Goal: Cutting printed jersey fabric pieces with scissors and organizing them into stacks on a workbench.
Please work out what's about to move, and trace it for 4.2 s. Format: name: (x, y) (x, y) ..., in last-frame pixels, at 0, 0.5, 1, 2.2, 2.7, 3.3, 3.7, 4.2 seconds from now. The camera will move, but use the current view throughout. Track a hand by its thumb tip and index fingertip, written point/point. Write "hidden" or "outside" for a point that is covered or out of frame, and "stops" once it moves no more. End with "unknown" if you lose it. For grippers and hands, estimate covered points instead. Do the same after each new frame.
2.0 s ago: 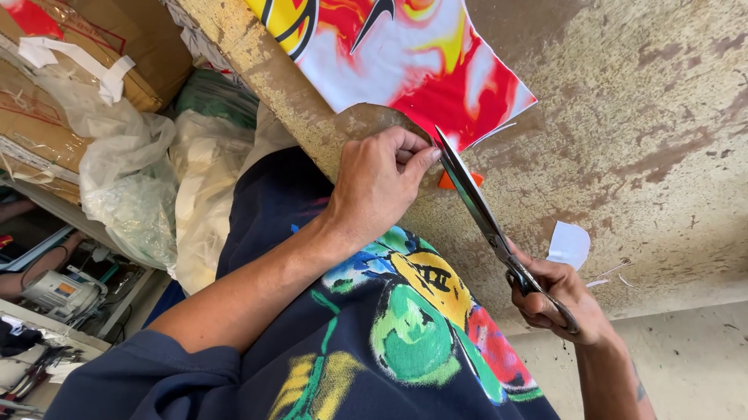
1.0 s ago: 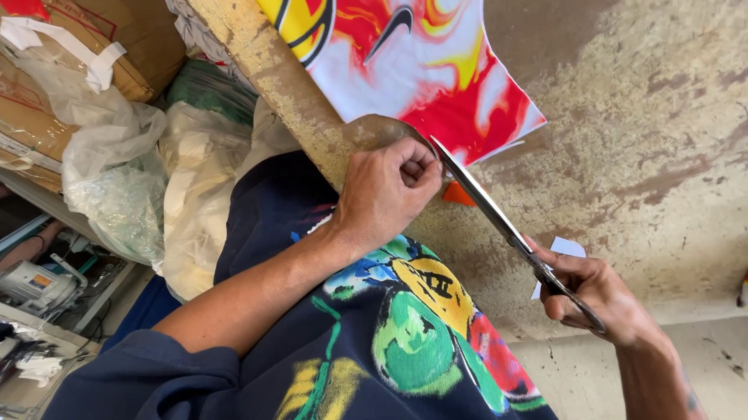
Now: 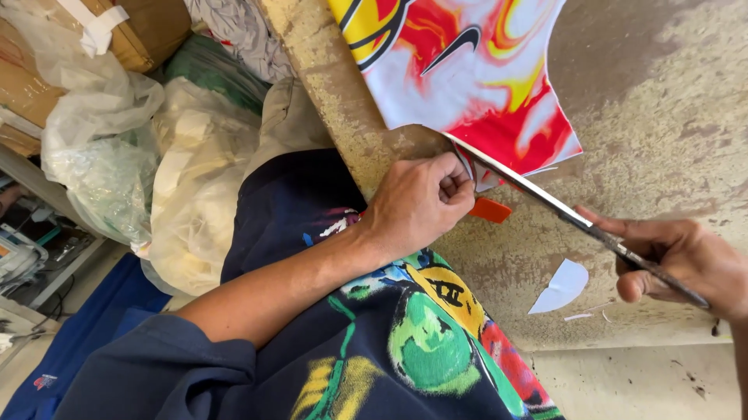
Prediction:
large metal scissors: (581, 223) (603, 203) (621, 180) (602, 286) stops
TROPA 25 jersey front panel: (462, 70) (462, 70) (469, 68) outside outside hidden hidden hidden
left hand: (467, 187)/(458, 191) (470, 190)/(460, 194) (470, 189)/(462, 192) outside unknown
right hand: (614, 289)/(582, 216) (660, 276)/(604, 197) (686, 258)/(621, 168) (563, 175)/(609, 174) (594, 116)/(632, 117) unknown

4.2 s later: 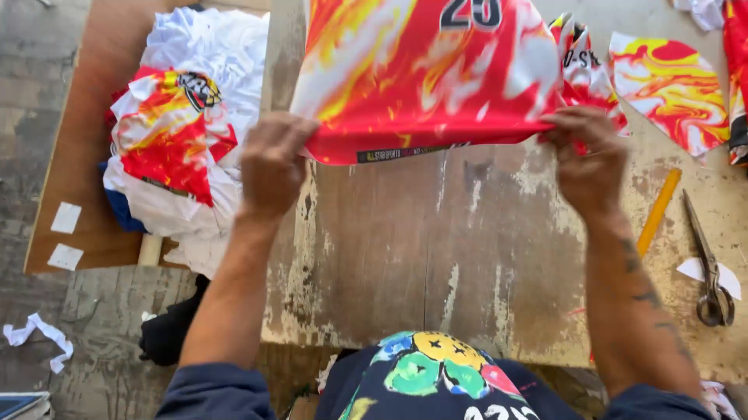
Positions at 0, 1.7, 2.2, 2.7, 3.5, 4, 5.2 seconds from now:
TROPA 25 jersey front panel: (427, 70) (442, 205) (442, 205) (442, 205) (442, 205) hidden (442, 140)
BALAS-OG 25 jersey back panel: (582, 70) (690, 161) (497, 124) (477, 66) (414, 162) (413, 176) (428, 208)
left hand: (302, 134)/(315, 125) outside (412, 87)/(431, 67) (254, 151)/(286, 145) (339, 258)/(338, 235) (324, 238)/(312, 236) (362, 262)/(340, 245)

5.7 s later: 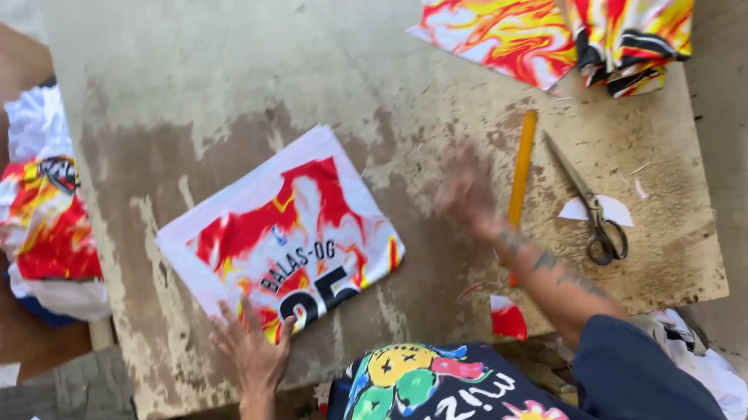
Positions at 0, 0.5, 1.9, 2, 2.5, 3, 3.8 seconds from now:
BALAS-OG 25 jersey back panel: (286, 245) (284, 243) (319, 241) (349, 231) (355, 246) (358, 235) (399, 259)
small red-yellow marbled fabric piece: (497, 35) (442, 84) (342, 250) (363, 245) hidden hidden hidden
left hand: (292, 317)/(243, 289) (370, 143)/(354, 124) (328, 196)/(336, 166) (346, 164)/(367, 129) (290, 291)/(298, 269) (317, 244)/(310, 223) (323, 210)/(303, 181)
right hand: (428, 183)/(446, 148) (418, 144)/(433, 108) (429, 226)/(435, 218) (452, 208)/(453, 201) (392, 334)/(403, 310) (413, 277)/(426, 261) (423, 265)/(422, 253)

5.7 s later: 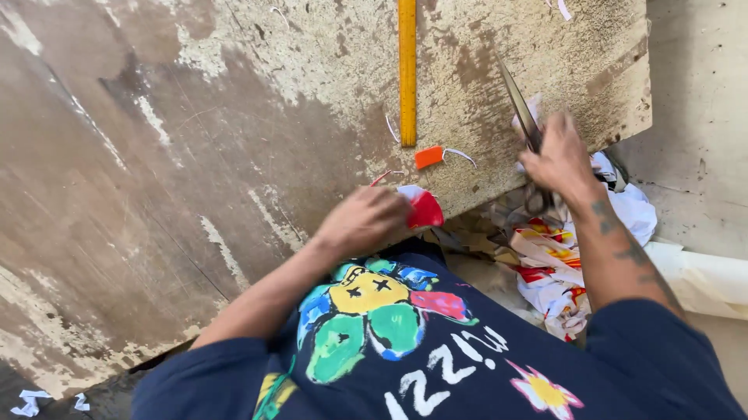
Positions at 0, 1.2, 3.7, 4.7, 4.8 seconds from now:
left hand: (396, 215)/(406, 217) outside outside (56, 214)/outside outside

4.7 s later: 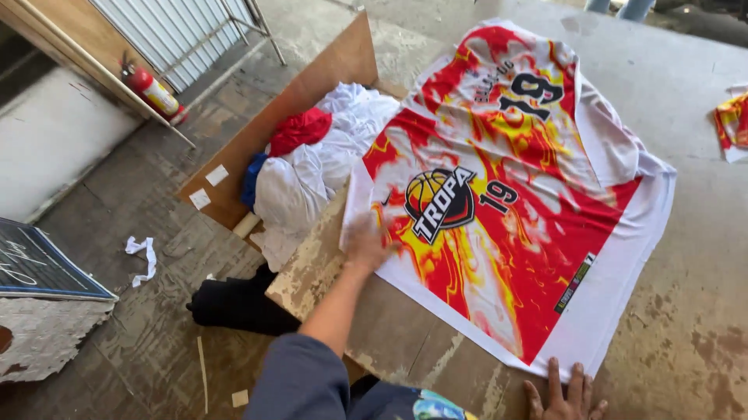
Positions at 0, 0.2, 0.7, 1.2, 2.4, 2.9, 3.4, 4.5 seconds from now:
TROPA 19 printed jersey sheet: (508, 198) (496, 200) (434, 277) (474, 313) (565, 350) stops
left hand: (395, 240)/(382, 215) (337, 229)/(302, 211) (334, 284)/(311, 257) (508, 410)/(506, 379) outside/(503, 412) outside/(496, 415) outside/(497, 415) outside/(499, 410)
right hand: (524, 384)/(553, 358) (538, 401)/(562, 370) outside (564, 407)/(578, 415) unknown

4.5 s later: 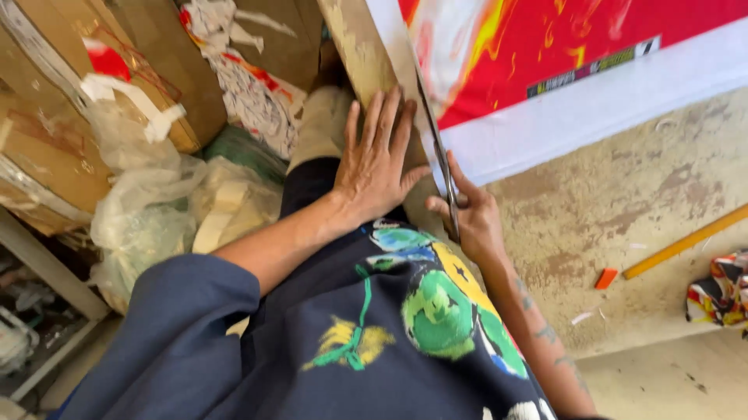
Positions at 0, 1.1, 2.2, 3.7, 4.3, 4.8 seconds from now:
large metal scissors: (441, 157) (410, 38) outside hidden outside (379, 218)
TROPA 19 printed jersey sheet: (561, 64) (561, 64) (561, 64) (561, 64) (561, 64) outside
long white fabric strip: (397, 70) (397, 70) (397, 70) outside (376, 18) hidden
left hand: (433, 160)/(411, 98) (410, 70)/outside outside outside outside outside
right hand: (427, 197)/(450, 150) (399, 112)/(424, 71) outside outside (326, 24)/(417, 2) (329, 193)/(372, 219)

